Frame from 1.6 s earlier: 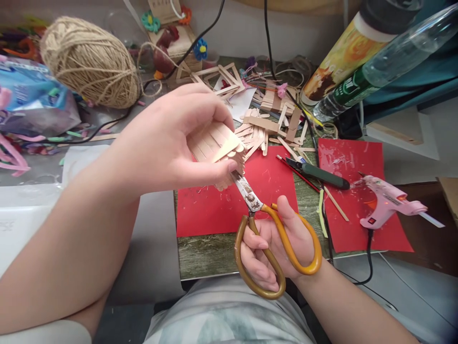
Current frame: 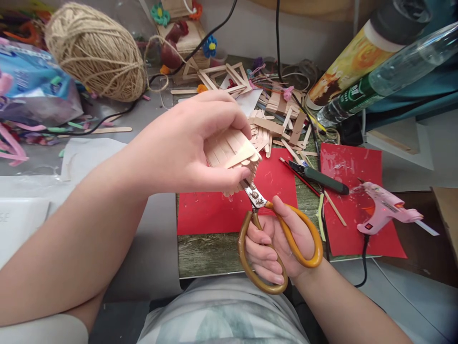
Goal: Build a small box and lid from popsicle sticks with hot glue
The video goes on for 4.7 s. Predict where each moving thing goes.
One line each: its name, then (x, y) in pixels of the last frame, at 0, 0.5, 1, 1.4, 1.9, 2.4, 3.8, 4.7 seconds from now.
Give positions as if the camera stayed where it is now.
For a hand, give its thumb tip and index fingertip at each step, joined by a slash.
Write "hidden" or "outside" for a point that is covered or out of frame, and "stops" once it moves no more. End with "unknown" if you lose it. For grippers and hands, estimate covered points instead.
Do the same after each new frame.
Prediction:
popsicle stick box: (232, 158) (231, 157) (230, 156) (230, 154) (228, 155) (224, 156) (205, 159) (186, 170)
yellow-handled scissors: (269, 217) (270, 214) (269, 213) (269, 211) (270, 211) (267, 213) (287, 225) (291, 243)
left hand: (241, 167)/(251, 144) (238, 166)/(246, 145) (237, 165)/(247, 143) (237, 165)/(245, 143) (235, 168)/(243, 145) (235, 168)/(241, 144) (199, 165)/(215, 124) (154, 130)/(197, 135)
right hand: (269, 199)/(271, 241) (269, 197)/(274, 237) (266, 196)/(275, 235) (265, 196)/(277, 233) (263, 205)/(278, 234) (257, 208)/(270, 235) (288, 210)/(303, 245) (299, 254)/(309, 268)

